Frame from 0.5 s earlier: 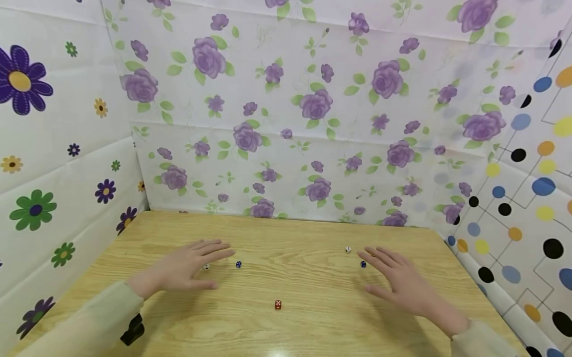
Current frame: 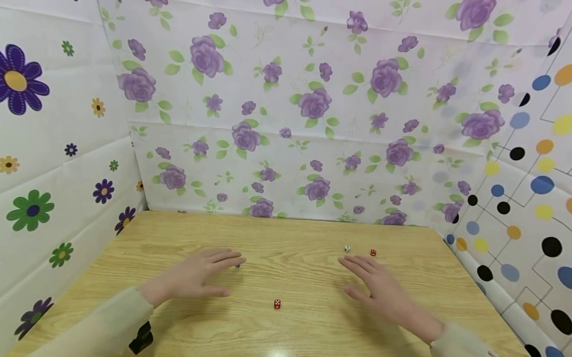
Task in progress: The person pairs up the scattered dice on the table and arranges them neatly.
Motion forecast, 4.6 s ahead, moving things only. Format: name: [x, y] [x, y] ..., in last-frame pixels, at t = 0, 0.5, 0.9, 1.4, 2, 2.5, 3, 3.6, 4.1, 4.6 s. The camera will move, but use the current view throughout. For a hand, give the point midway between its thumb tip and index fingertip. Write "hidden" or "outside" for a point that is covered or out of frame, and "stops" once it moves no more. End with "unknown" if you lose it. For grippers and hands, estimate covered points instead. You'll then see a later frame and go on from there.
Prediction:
red die: [277, 303] [277, 303] [277, 303] [277, 303] [277, 303] [278, 304] [281, 307] [283, 312] stops
left hand: [236, 272] [249, 278] [258, 278] [267, 290] [271, 300] [274, 303] [276, 305] [278, 311] stops
right hand: [336, 270] [319, 277] [308, 282] [296, 287] [291, 293] [289, 296] [288, 303] [284, 311] stops

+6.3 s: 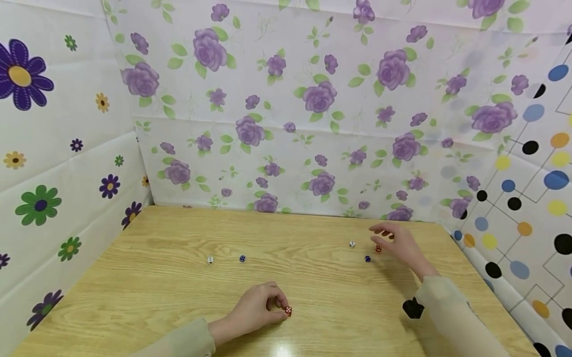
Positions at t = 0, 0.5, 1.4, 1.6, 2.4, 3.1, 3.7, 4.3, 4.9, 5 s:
red die: [378, 249] [378, 249] [379, 247] [378, 247] [346, 258] [315, 289] [305, 298] [300, 302] stops
right hand: [365, 232] [372, 240] [371, 247] [371, 246] [340, 257] [310, 288] [301, 297] [296, 301] stops

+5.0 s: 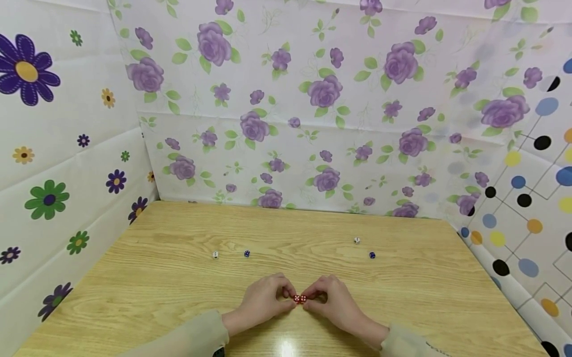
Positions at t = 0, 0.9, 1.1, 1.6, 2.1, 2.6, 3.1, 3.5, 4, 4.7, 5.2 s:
blue die: [247, 254] [247, 254] [247, 254] [247, 254] [247, 254] [247, 254] [247, 253] [247, 252] [247, 253] [249, 254] [266, 258]
left hand: [293, 298] [293, 298] [293, 297] [293, 298] [293, 298] [279, 282] [249, 244] [247, 253] [245, 252] [247, 252] [264, 257]

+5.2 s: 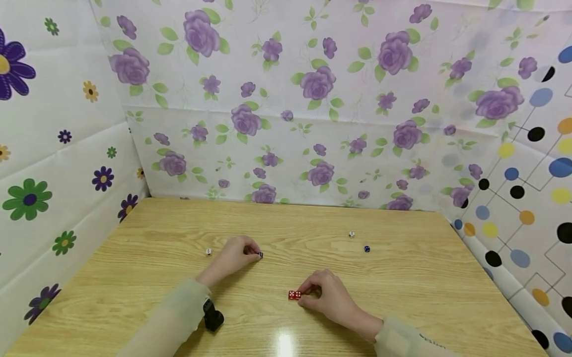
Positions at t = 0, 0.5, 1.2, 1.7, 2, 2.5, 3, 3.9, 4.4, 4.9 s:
blue die: [260, 255] [280, 266] [290, 274] stops
left hand: [258, 254] [277, 265] [286, 272] stops

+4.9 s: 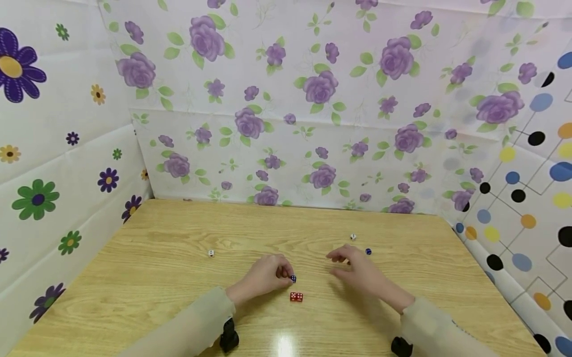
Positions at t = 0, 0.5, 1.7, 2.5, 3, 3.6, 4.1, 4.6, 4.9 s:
blue die: [368, 251] hidden [368, 252] [368, 252] [362, 254] [332, 265] [321, 270] [308, 274] [304, 276]
right hand: [325, 261] [347, 246] [362, 251] [363, 253] [356, 254] [327, 265] [316, 269] [305, 274] [301, 275]

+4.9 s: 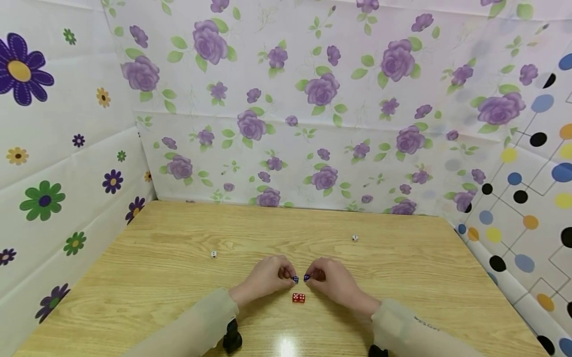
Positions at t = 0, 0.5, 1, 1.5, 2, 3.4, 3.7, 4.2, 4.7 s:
left hand: [292, 278] [292, 277] [292, 277] [292, 277] [292, 277] [292, 278] [292, 278] [291, 278] [261, 261]

